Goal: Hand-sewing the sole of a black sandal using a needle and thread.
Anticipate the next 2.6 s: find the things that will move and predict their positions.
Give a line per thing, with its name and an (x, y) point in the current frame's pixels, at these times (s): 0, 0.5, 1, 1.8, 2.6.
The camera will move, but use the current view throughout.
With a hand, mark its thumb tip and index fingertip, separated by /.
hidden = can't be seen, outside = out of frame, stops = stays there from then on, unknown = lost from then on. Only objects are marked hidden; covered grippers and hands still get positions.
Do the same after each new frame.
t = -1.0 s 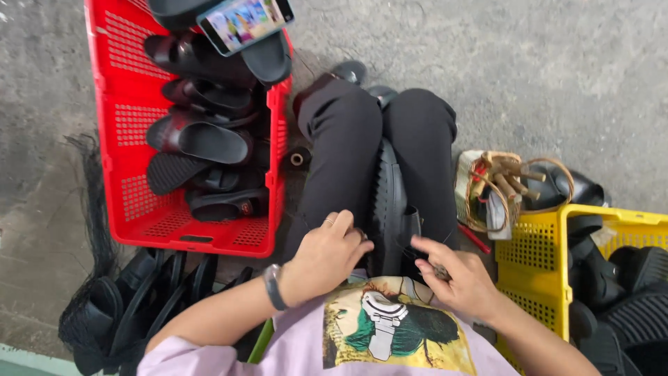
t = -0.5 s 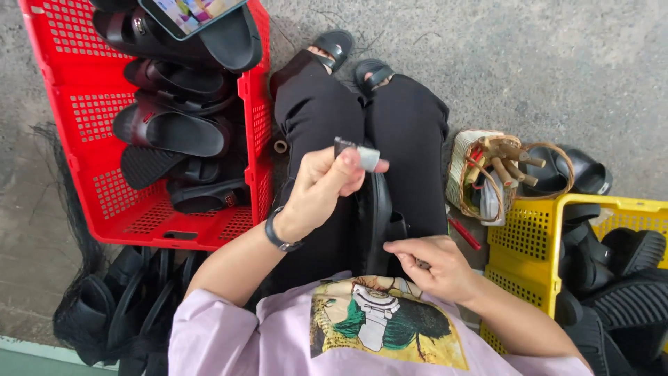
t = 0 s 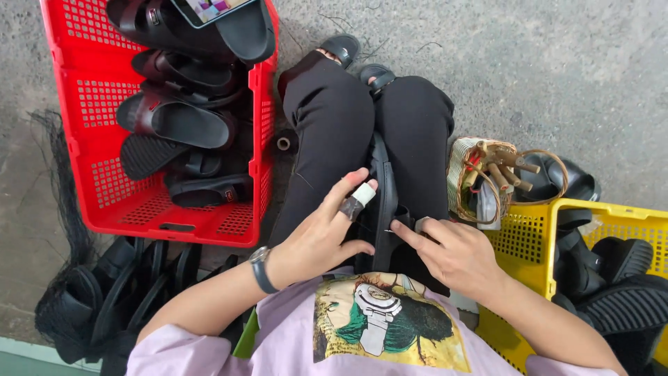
sewing awl needle: (402, 232) (395, 230) (407, 232) hidden (406, 249)
left hand: (378, 245)/(376, 183) (382, 252)/(376, 192) (369, 239)/(375, 226) (389, 262)/(373, 254) (350, 135)/(355, 169)
right hand: (422, 238)/(390, 223) (401, 239)/(388, 223) (402, 242)/(402, 221) (515, 240)/(522, 229) (411, 244)/(401, 231)

